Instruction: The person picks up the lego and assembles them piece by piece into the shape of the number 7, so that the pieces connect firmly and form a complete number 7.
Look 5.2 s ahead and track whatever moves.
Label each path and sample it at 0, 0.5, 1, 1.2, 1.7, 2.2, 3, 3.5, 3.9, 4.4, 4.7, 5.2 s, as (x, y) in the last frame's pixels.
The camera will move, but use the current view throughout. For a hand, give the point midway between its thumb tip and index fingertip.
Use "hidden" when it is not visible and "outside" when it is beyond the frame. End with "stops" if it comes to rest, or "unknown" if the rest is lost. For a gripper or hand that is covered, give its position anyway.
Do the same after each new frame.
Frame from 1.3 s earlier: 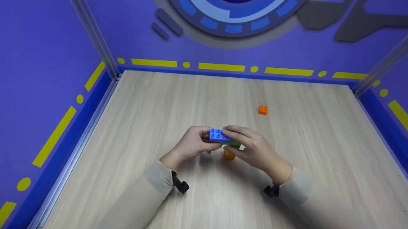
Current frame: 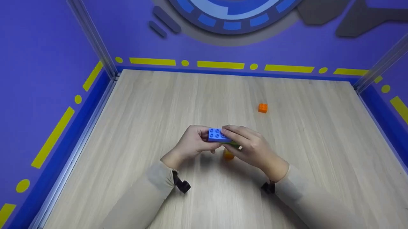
small orange square lego brick: (263, 108) (263, 108) (263, 108) (263, 108) (263, 108) (263, 108) (263, 108) (262, 109) (258, 114) (252, 112) (247, 118) (236, 130)
right hand: (224, 140) (224, 141) (224, 141) (224, 140) (224, 141) (224, 141) (268, 104) (264, 113) (261, 116) (254, 116) (248, 122) (238, 135)

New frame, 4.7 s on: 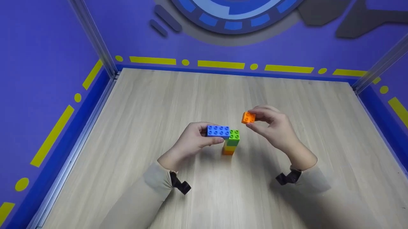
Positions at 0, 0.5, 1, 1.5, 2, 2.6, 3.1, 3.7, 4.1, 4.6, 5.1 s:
multicolored lego assembly with blue top brick: (224, 134) (224, 134) (224, 134) (224, 134) (225, 134) (224, 135) (225, 134) (228, 127) (228, 121) (229, 117) (229, 117)
small orange square lego brick: (249, 118) (239, 129) (236, 131) (236, 131) (237, 132) (235, 133) (236, 131) (234, 120) (230, 110) stops
left hand: (224, 138) (225, 138) (225, 138) (225, 139) (225, 138) (223, 140) (216, 137) (214, 125) (212, 117) (214, 112) (214, 116)
right hand: (249, 122) (239, 134) (236, 132) (236, 133) (237, 133) (236, 135) (235, 134) (239, 125) (237, 123) (237, 118) (236, 119)

